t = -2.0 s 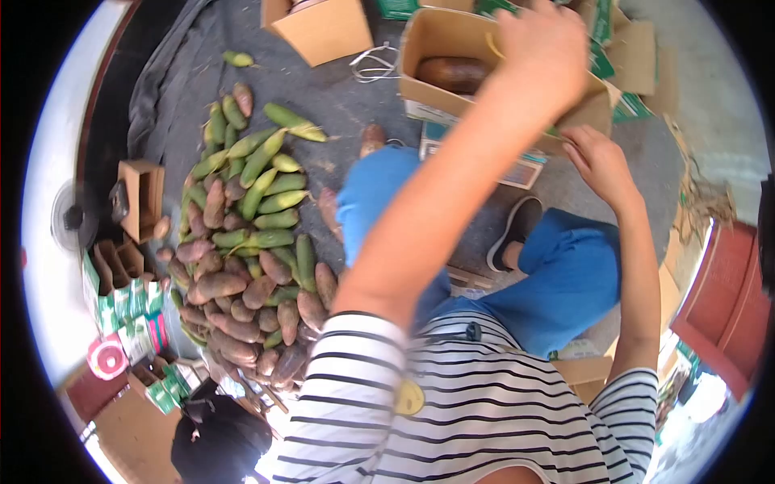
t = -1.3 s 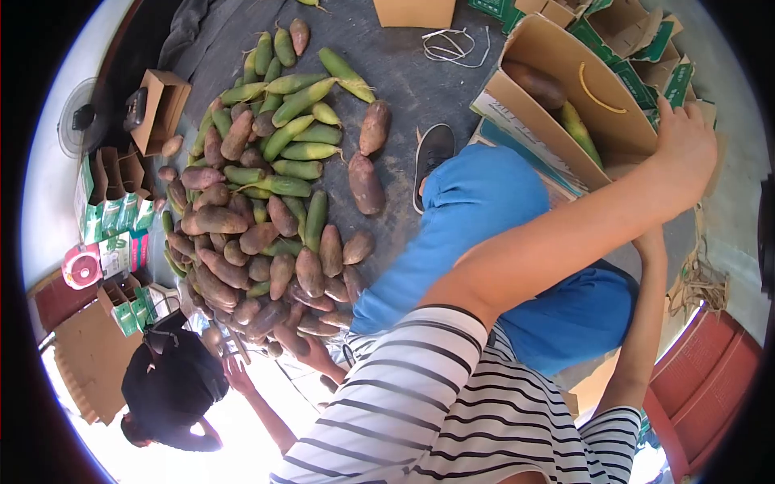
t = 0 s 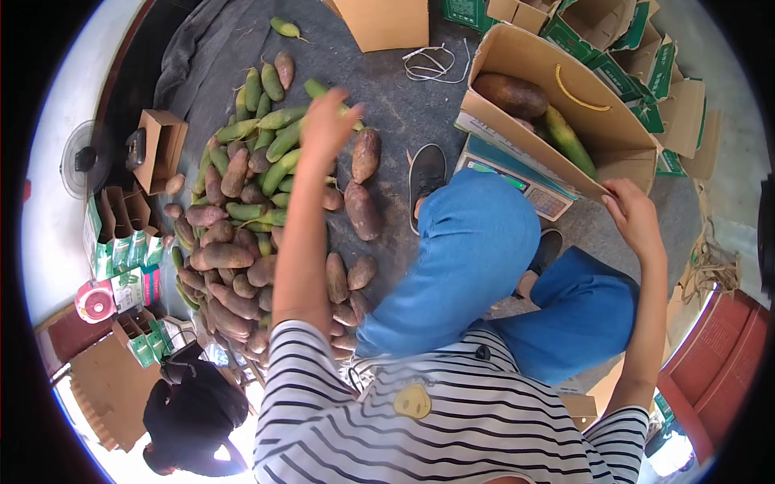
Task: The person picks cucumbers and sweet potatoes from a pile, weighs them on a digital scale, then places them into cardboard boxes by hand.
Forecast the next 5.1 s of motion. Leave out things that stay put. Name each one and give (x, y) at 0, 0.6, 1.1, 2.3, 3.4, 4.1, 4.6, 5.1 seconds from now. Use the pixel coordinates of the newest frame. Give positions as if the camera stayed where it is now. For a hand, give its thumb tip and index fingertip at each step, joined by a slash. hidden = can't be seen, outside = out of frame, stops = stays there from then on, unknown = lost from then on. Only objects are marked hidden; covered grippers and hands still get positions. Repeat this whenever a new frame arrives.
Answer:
cardboard box with yellow handles: (557, 111) (567, 113) (582, 125) (574, 128) (575, 131) (575, 131) (580, 141) (622, 311)
purple sweet potato: hidden (323, 198) (379, 115) (558, 144) stops
left hand: (359, 108)/(342, 95) (331, 195)/(314, 181) (401, 139)/(363, 101) (501, 68)/(473, 44) (478, 66)/(453, 62) (485, 62)/(453, 53) (470, 52)/(460, 45) (661, 267)/(658, 259)
right hand: (609, 198)/(610, 185) (607, 199)/(609, 187) (613, 208)/(618, 198) (661, 191)/(664, 190) (641, 181)/(637, 183) (640, 176)/(636, 184) (638, 205)/(634, 202) (584, 358)/(583, 354)

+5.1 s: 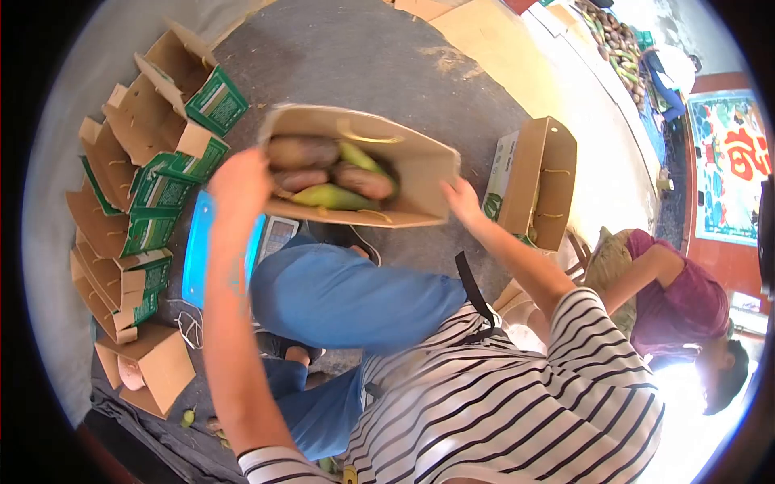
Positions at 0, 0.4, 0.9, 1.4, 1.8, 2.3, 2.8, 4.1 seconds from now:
cardboard box with yellow handles: (357, 166) (481, 145) (469, 148) (416, 168) stops
cardboard box with large open flap: hidden hidden (195, 110) (195, 110) (195, 110) (195, 110) (173, 113) (261, 106)
left hand: (263, 163)/(259, 165) (394, 121)/(395, 101) (211, 326)/(200, 313) (209, 338)/(198, 338) (208, 352)/(197, 351) (192, 335)/(182, 336) (203, 331)/(193, 331) (202, 329)/(191, 329)
right hand: (441, 184)/(441, 179) (500, 219)/(494, 222) (489, 212)/(482, 216) (192, 316)/(191, 302) (376, 355)/(385, 337) (367, 351)/(371, 338) (132, 188)/(132, 165) (234, 131)/(236, 118)

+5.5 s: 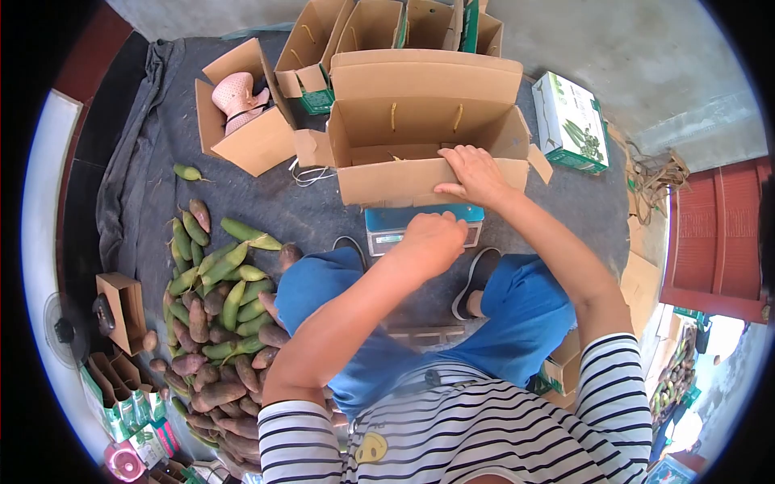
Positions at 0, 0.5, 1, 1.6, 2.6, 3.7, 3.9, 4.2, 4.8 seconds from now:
cardboard box with large open flap: (426, 139) (420, 142) (391, 167) (399, 154) (455, 152) (455, 152) (449, 151) (425, 154) (390, 159)
purple sweet potato: hidden hidden hidden (290, 343) (249, 229) (377, 181) stops
left hand: (460, 249)/(451, 235) (465, 223)/(467, 212) (279, 281)/(267, 274) (274, 327)/(255, 335) (269, 249)/(201, 243) (311, 257)/(300, 242) (314, 317)/(297, 303) (318, 340)/(310, 335) (276, 343)/(256, 332)
right hand: (439, 187)/(446, 153) (445, 190)/(447, 171) (447, 231)/(421, 173) (446, 231)/(423, 172) (454, 231)/(438, 173) (453, 237)/(436, 178) (451, 233)/(436, 175) (449, 226)/(431, 172) (444, 226)/(417, 170)

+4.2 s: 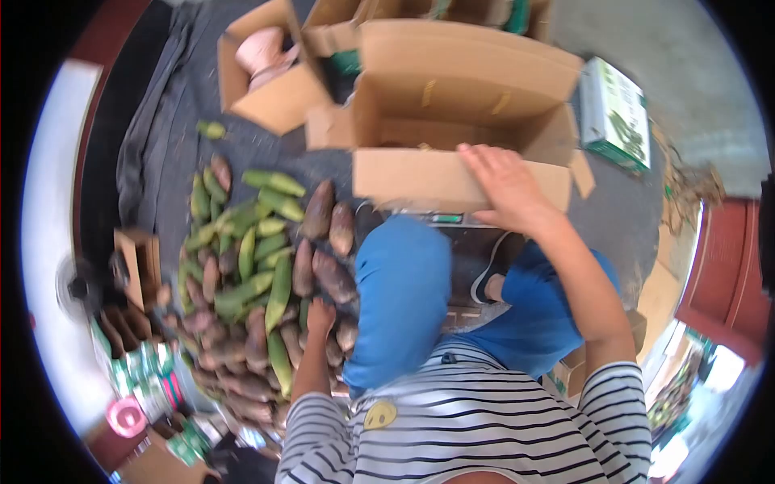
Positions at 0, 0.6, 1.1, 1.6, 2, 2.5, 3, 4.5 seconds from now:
cardboard box with large open flap: (463, 127) (436, 126) (465, 126) (493, 129) (496, 129) (493, 124) (491, 120) (437, 125)
green and white cardboard box: hidden hidden hidden (662, 241) (662, 241) (662, 241) (645, 219) (621, 178)
green cucumber: (280, 290) (282, 281) (281, 258) (466, 104) (432, 141) (445, 130) stops
left hand: (331, 306)/(322, 301) (288, 306)/(268, 293) (305, 275)/(285, 264) (465, 130)/(479, 87) (441, 169)/(449, 137) (442, 178)/(445, 148) (443, 177)/(446, 146) (335, 287)/(316, 280)
right hand: (480, 208)/(467, 147) (475, 208)/(452, 143) (482, 205)/(468, 145) (483, 210)/(472, 151) (477, 206)/(469, 155) (586, 202)/(586, 196) (620, 221)/(620, 214) (481, 185)/(471, 142)

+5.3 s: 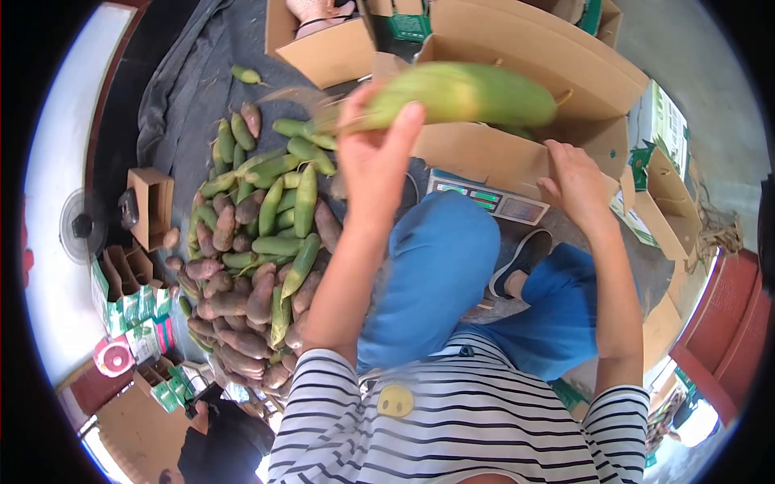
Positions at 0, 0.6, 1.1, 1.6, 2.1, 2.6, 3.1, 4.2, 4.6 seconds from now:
cardboard box with large open flap: (533, 121) (511, 110) (518, 108) (540, 119) (521, 115) (514, 116) (516, 112) stops
yellow-green cucumber: (454, 97) (483, 116) (501, 129) (501, 129) hidden hidden hidden hidden hidden
green cucumber: (300, 264) (305, 253) (315, 255) (503, 43) (521, 134) hidden hidden hidden hidden
large purple sweet potato: (362, 237) (362, 237) (362, 237) (362, 237) (362, 237) (364, 238) (362, 242) (530, 141) (488, 114)
left hand: (415, 113)/(381, 81) (313, 266)/(296, 256) (323, 269)/(308, 258) (519, 98)/(487, 22) (347, 159)/(335, 146) (379, 244)/(354, 253) (356, 238)/(368, 243) (518, 156)/(511, 121) (363, 171)/(350, 153)
right hand: (547, 181)/(552, 148) (544, 173)/(547, 148) (545, 175)/(551, 154) (545, 178)/(553, 159) (545, 177)/(552, 158) (541, 175)/(547, 154) (541, 175)/(548, 155) (550, 187)/(553, 175) (548, 180)/(551, 165)

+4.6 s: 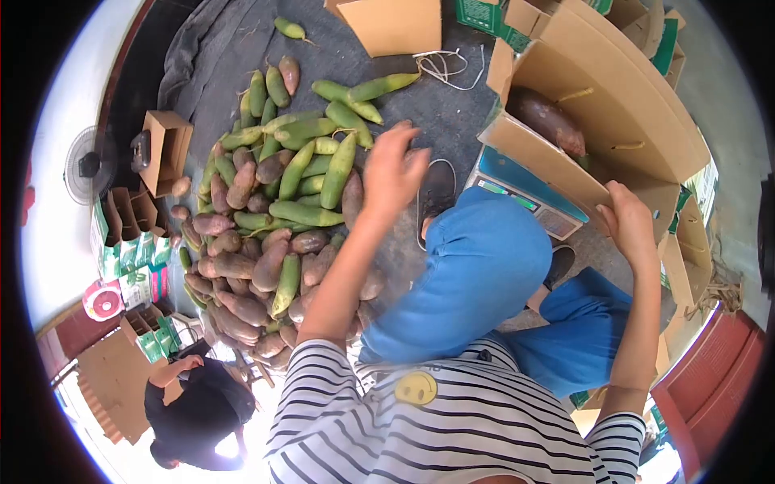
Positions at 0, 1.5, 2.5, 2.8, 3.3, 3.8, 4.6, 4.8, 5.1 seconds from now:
cardboard box with large open flap: (593, 133) (615, 130) (578, 132) (591, 126) (606, 140) (614, 153) (622, 179) (631, 189) (605, 182)
light green cucumber: (338, 169) (556, 142) (593, 168) stops
slender purple sweet potato: (352, 200) hidden (375, 194) (372, 191) (378, 209) (519, 119) (667, 217) hidden hidden
left hand: (423, 154)/(413, 132) (531, 202)/(545, 120) (388, 212)/(356, 208) (390, 203)/(362, 209) (374, 210)/(385, 214) (557, 232)/(533, 110) (719, 194)/(709, 139) (635, 172)/(631, 126) (609, 205)/(610, 166)
right hand: (604, 208)/(611, 194) (605, 213)/(613, 202) (602, 208)/(608, 192) (601, 211)/(607, 195) (604, 214)/(613, 204) (606, 216)/(612, 204) (628, 210)/(633, 199) (641, 217)/(649, 203) (644, 224)/(651, 209)

